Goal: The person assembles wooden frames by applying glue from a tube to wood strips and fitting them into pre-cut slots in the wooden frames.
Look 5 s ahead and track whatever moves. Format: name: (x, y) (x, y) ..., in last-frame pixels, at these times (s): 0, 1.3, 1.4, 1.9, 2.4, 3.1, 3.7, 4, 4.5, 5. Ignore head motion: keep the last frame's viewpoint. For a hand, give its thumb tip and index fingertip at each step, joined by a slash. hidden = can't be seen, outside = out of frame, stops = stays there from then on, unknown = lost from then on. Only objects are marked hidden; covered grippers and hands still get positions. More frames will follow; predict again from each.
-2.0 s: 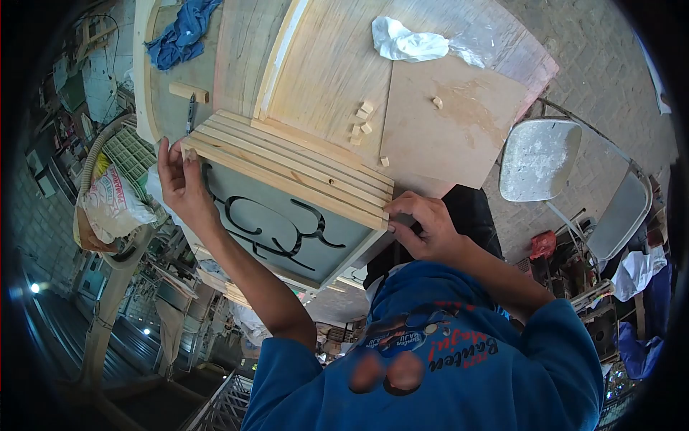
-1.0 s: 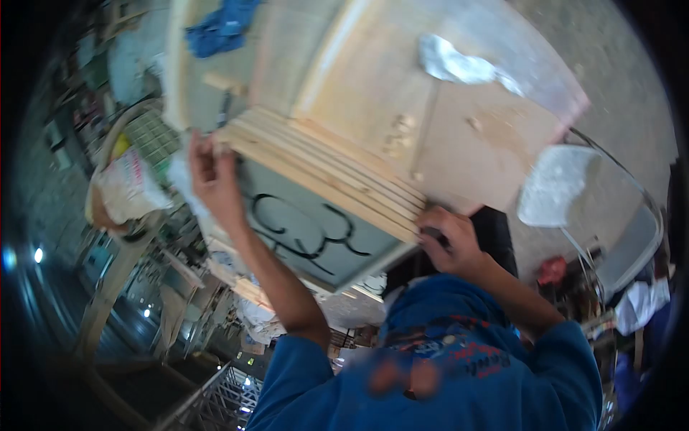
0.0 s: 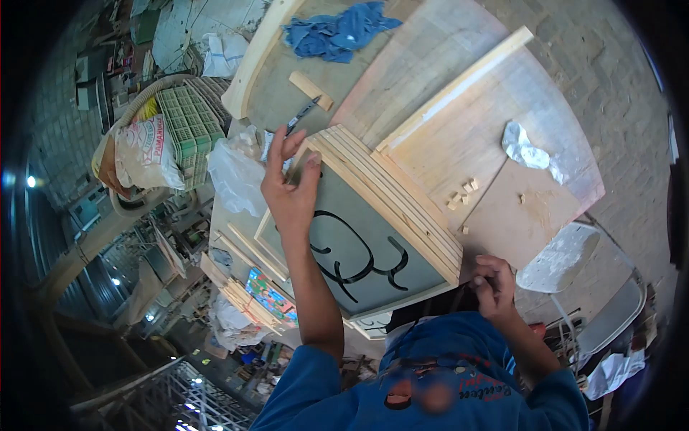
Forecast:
left hand: (312, 155)/(280, 128) (304, 158)/(295, 145) (304, 157)/(295, 144) (309, 156)/(298, 141) (309, 156)/(297, 143) (315, 164)/(292, 135) (319, 167)/(292, 135) (257, 209)/(254, 202) (257, 271)/(252, 264) (271, 266)/(262, 258)
right hand: (477, 275)/(476, 263) (343, 154)/(321, 142) (343, 154)/(321, 142) (348, 155)/(326, 146) (347, 154)/(326, 145) (371, 157)/(339, 145) (383, 168)/(351, 156) (369, 158)/(374, 156) (265, 219)/(274, 217) (247, 232)/(243, 229)

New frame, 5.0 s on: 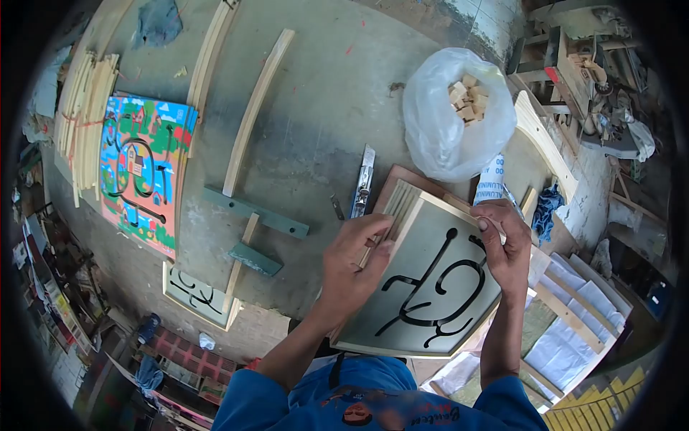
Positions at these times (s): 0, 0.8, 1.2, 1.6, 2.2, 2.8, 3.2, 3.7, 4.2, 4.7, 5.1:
left hand: (385, 244)/(390, 219) (391, 251)/(392, 223) (393, 252)/(390, 224) (360, 258)/(363, 232) (323, 339)/(311, 324) (337, 343)/(323, 327) (337, 343)/(323, 329) (335, 347)/(324, 327) (336, 344)/(327, 324) (336, 344)/(327, 322) (310, 337)/(308, 332)
right hand: (482, 223)/(482, 212) (457, 216)/(452, 203) (454, 223)/(451, 204) (454, 223)/(454, 205) (456, 219)/(453, 194) (455, 225)/(453, 196) (457, 225)/(452, 199) (453, 234)/(445, 207) (449, 236)/(442, 209) (450, 232)/(441, 204) (504, 239)/(503, 237)

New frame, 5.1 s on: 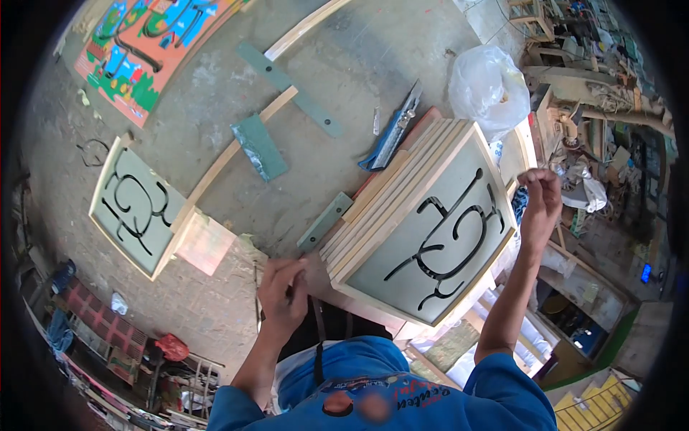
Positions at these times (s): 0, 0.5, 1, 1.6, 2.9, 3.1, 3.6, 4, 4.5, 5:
left hand: (301, 274)/(305, 264) (417, 171)/(420, 157) (462, 122)/(455, 110) (478, 140)/(466, 115) (467, 135)/(479, 108) (467, 135)/(475, 105) (463, 142)/(465, 108) (458, 151)/(461, 120) (457, 152)/(458, 120) (457, 136)/(447, 118)
right hand: (533, 175)/(530, 175) (539, 274)/(526, 280) (521, 272)/(508, 270) (514, 241)/(516, 232) (511, 241)/(512, 230) (509, 245)/(511, 232) (519, 189)/(520, 170) (491, 170)/(491, 132) (505, 172)/(506, 155) (551, 214)/(548, 220)

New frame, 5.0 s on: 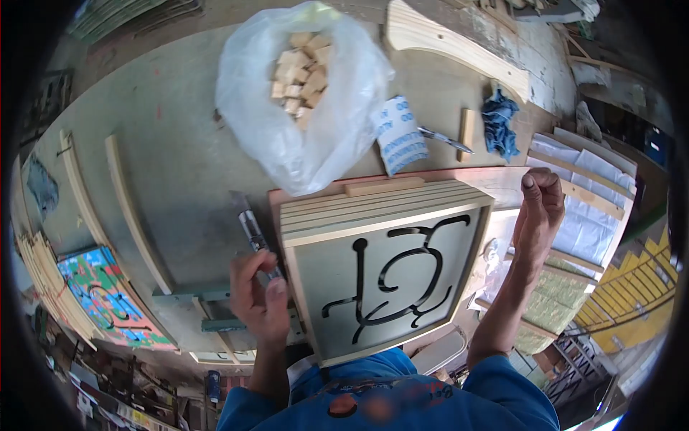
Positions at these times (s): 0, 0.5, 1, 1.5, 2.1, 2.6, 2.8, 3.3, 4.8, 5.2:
wood-framed grey maze board: (385, 278) (385, 278) (385, 278) (385, 279) (374, 308) (365, 316) (363, 317) (359, 323) (341, 356) (341, 356)
left hand: (280, 279)/(264, 251) (290, 307)/(278, 289) (302, 364)/(294, 358) (330, 365)/(311, 357) (330, 361)/(310, 354) (328, 362)/(311, 354) (328, 361)/(310, 355) (325, 362)/(310, 354) (315, 367)/(301, 365) (325, 368)/(302, 375)
right hand: (533, 173)/(529, 187) (503, 210)/(495, 205) (345, 254)/(313, 238) (325, 239)/(298, 225) (318, 235)/(298, 214) (319, 235)/(299, 213) (320, 234)/(301, 208) (321, 237)/(301, 213) (369, 286)/(367, 278) (346, 366)/(339, 365)

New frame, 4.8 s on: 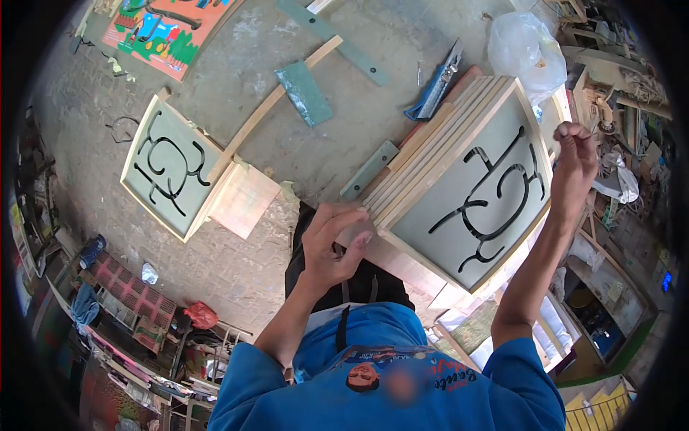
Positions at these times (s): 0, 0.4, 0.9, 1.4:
left hand: (367, 233)/(364, 211) (384, 240)/(372, 217) stops
right hand: (564, 129)/(561, 126) (458, 225)/(456, 216) (424, 201)/(436, 191) (422, 199)/(436, 187)

